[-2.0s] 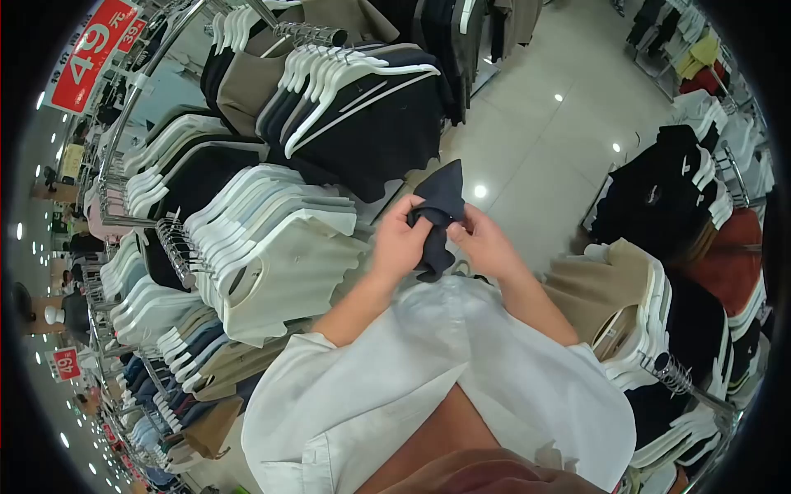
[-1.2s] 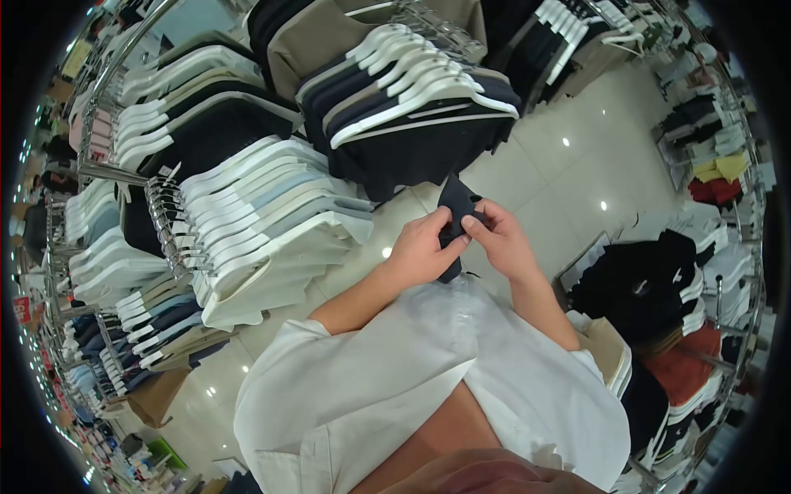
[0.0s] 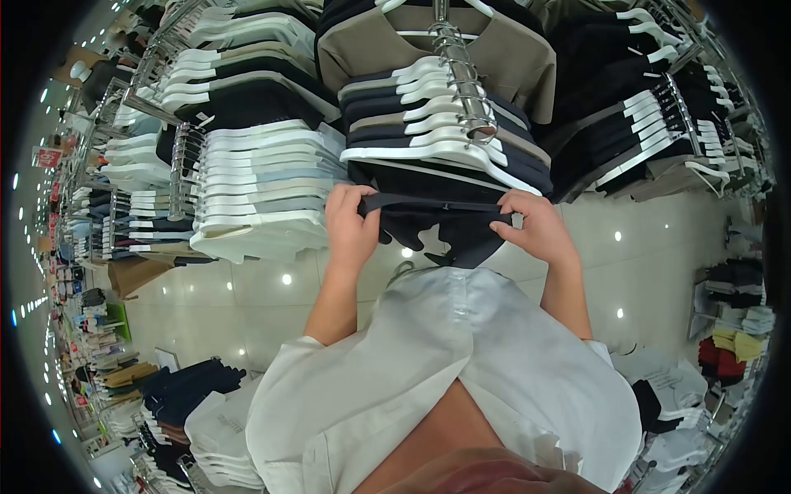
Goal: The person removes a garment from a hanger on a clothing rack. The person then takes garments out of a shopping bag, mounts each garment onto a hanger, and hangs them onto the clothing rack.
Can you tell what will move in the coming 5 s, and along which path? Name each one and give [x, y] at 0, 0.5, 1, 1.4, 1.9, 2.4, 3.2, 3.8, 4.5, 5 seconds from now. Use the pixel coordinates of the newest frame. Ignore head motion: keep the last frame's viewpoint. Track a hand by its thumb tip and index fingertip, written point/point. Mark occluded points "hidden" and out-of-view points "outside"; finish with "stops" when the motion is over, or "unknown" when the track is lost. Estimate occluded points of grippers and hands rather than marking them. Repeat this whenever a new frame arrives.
dark navy T-shirt: [451, 228] [436, 235] [397, 250] [384, 269] [388, 255] [386, 247] [461, 241] [440, 244] [427, 262] [443, 256]
white plastic hanger: [455, 152] [440, 152] [425, 152] [431, 169] [460, 203] [475, 210] [490, 223] [476, 206] [415, 218] [404, 214]
left hand: [376, 202]/[371, 191] [386, 231]/[389, 212] [366, 248]/[364, 228] [334, 240]/[332, 227] [325, 219]/[322, 213] [349, 204]/[338, 198] [448, 242]/[441, 203] [436, 240]/[425, 220] [376, 248]/[363, 233] [366, 242]/[356, 228]
right hand: [496, 228]/[509, 215] [497, 190]/[505, 174] [478, 192]/[484, 176] [494, 206]/[493, 193] [530, 226]/[527, 212] [535, 233]/[533, 219] [511, 248]/[505, 235] [496, 270]/[483, 225] [535, 224]/[526, 205] [554, 237]/[548, 220]

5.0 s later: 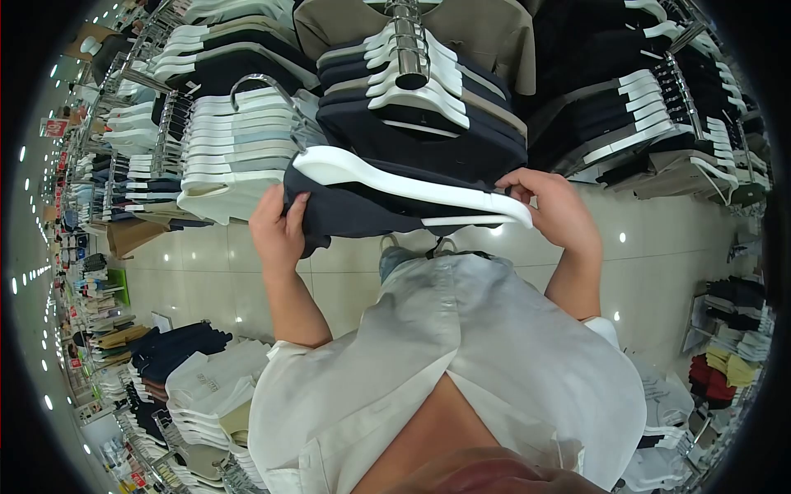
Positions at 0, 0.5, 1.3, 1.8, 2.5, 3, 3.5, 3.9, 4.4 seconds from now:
dark navy T-shirt: [377, 210] [381, 209] [384, 221] [418, 216] [429, 207] [391, 198] [390, 176] [385, 163] [406, 147]
white plastic hanger: [352, 170] [356, 168] [417, 183] [437, 173] [448, 157] [421, 146] [419, 136] [418, 131] [421, 123]
left hand: [304, 193]/[295, 179] [305, 191]/[295, 173] [368, 202]/[358, 178] [351, 204]/[341, 177] [375, 181]/[368, 160] [360, 176]/[352, 159] [358, 163]/[351, 145] [336, 154]/[325, 134] [354, 152]/[333, 116]
right hand: [512, 203]/[504, 183] [523, 194]/[518, 172] [472, 216]/[479, 188] [495, 200]/[511, 177] [496, 196]/[511, 176] [482, 185]/[487, 164] [475, 170]/[483, 151] [497, 172]/[507, 155] [492, 151]/[521, 128]

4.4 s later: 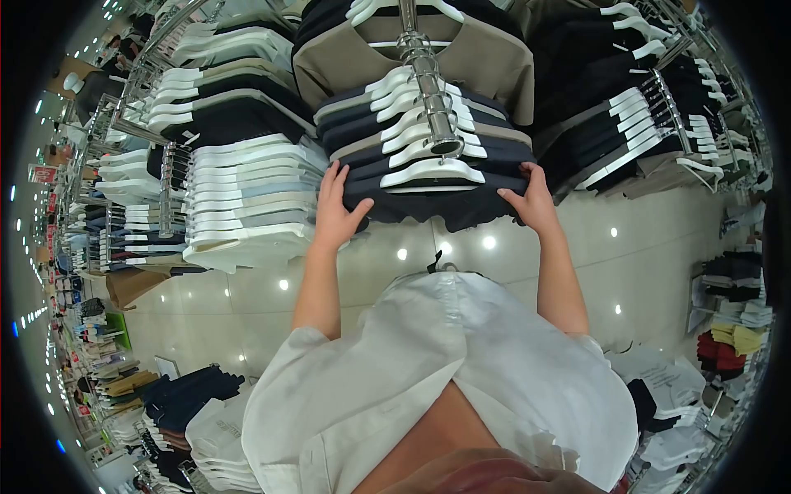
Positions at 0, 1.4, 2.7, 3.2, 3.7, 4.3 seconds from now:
dark navy T-shirt: [435, 205] [421, 229] [229, 356] hidden hidden hidden
left hand: [372, 203]/[347, 167] [334, 252]/[327, 249] [235, 407]/[226, 389] [180, 386]/[178, 380] [153, 370]/[153, 364] [133, 368]/[134, 359]
right hand: [502, 190]/[526, 164] [529, 185]/[538, 178] [230, 408]/[221, 387] [184, 385]/[177, 378] [156, 371]/[151, 363] [134, 370]/[132, 358]

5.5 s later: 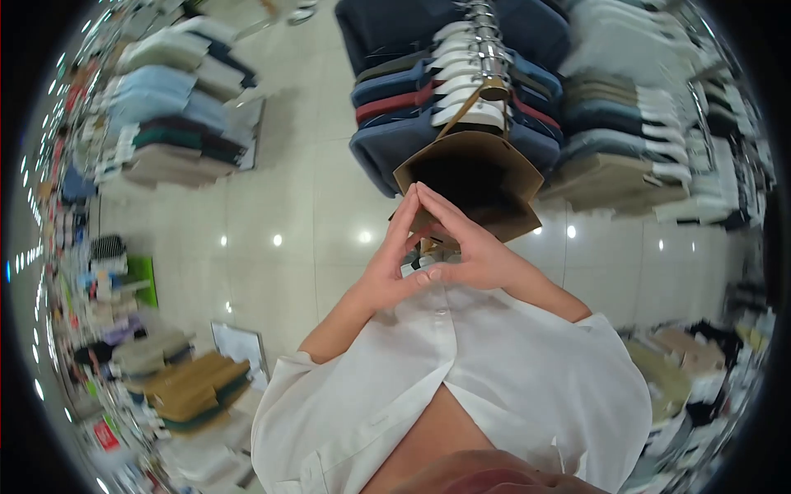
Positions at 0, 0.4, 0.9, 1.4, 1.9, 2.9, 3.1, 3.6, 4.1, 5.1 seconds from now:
black garment with white tag: hidden hidden hidden hidden hidden [404, 240] [393, 256] [490, 293] [593, 313] [661, 368]
left hand: [435, 272]/[416, 192] [416, 252]/[431, 230] [411, 247]/[423, 240] [416, 245]/[427, 237] [417, 242]/[431, 237] [415, 251]/[406, 208] [419, 252]/[408, 212] [491, 283]/[482, 242] [564, 344]/[572, 309] [675, 335]/[672, 344]
right hand: [428, 272]/[421, 193] [458, 240]/[464, 221] [434, 191]/[438, 182] [433, 180]/[435, 173] [431, 172]/[430, 166] [403, 284]/[389, 262] [443, 288]/[448, 253] [536, 338]/[545, 267] [618, 347]/[621, 318] [647, 397]/[659, 383]

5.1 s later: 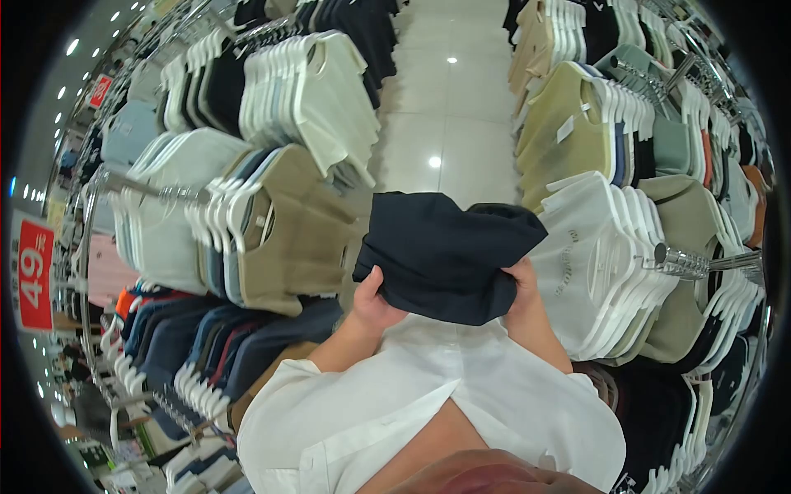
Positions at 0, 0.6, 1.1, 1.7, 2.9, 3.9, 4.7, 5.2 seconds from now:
black garment with white tag: [445, 257] [413, 137] [418, 101] [440, 39] outside outside outside outside
left hand: [371, 267]/[409, 237] [366, 140]/[394, 132] [387, 107]/[404, 109] [410, 45]/[414, 46] outside outside outside outside
right hand: [500, 266]/[488, 232] [459, 137]/[447, 121] [440, 87]/[430, 83] [459, 28]/[453, 27] outside outside outside outside

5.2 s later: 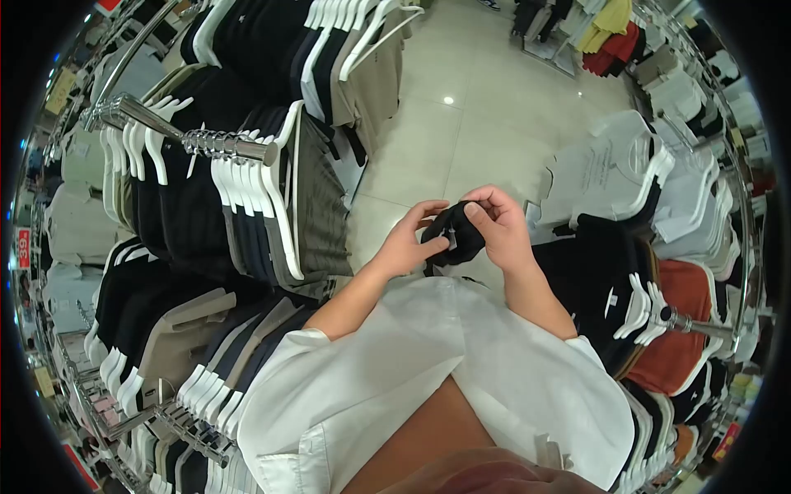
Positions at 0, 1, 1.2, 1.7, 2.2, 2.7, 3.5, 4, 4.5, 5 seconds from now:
black garment with white tag: [454, 235] [392, 152] [394, 169] [385, 202] [364, 231] [349, 247] [358, 242] [368, 237] [364, 238] [355, 239]
left hand: [443, 238]/[443, 207] [347, 184]/[342, 185] [367, 210]/[360, 213] [325, 239]/[345, 244] [325, 254]/[329, 270] [328, 257]/[334, 252] [325, 244]/[343, 240] [337, 239]/[355, 236] [330, 239]/[347, 235] [325, 240]/[342, 239]
right hand: [467, 206]/[463, 203] [393, 108]/[394, 110] [385, 125]/[387, 127] [382, 149]/[383, 148] [350, 180]/[354, 180] [336, 222]/[326, 223] [370, 236]/[331, 219] [374, 231]/[360, 217] [372, 228]/[366, 217] [366, 228]/[360, 219]

